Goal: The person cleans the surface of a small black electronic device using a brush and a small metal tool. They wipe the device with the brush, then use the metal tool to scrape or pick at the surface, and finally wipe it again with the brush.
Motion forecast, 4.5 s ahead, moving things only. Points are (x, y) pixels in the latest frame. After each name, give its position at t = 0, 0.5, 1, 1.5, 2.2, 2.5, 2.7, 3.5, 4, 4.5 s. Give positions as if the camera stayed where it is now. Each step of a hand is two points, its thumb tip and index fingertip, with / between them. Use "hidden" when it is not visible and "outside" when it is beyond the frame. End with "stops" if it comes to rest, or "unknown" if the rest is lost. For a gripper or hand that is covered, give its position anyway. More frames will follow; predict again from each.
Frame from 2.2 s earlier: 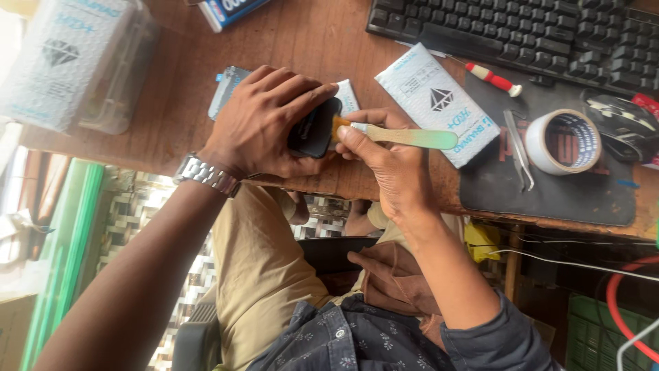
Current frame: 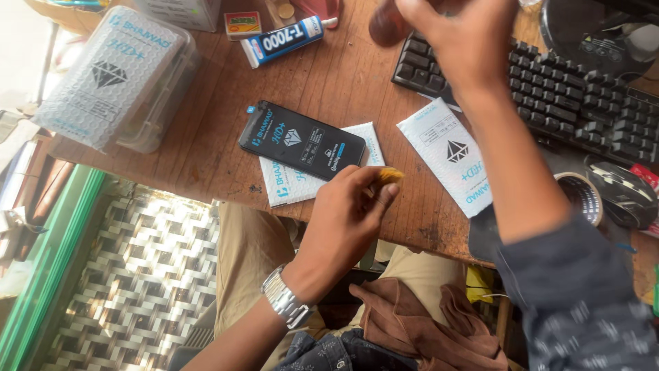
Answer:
small brush with yellow bristles: (385, 177) (415, 179) (442, 231) (419, 188) (392, 169) (391, 164) hidden hidden hidden hidden
brown bottle with cream cap: (391, 23) (518, 221) (485, 239) (452, 200) (421, 169) (421, 160) (419, 158) (422, 158) stops
left hand: (398, 188)/(389, 175) (436, 203)/(429, 161) (459, 270)/(469, 207) (443, 225)/(433, 179) (439, 197)/(407, 150) (433, 189)/(400, 142) (434, 187)/(401, 141) (438, 189)/(402, 142) (439, 190)/(406, 142) (438, 189)/(408, 140)
right hand: (409, 4)/outside (504, 239)/(537, 197) (533, 238)/(543, 217) (462, 205)/(482, 181) (515, 207)/(549, 173) outside outside outside outside outside

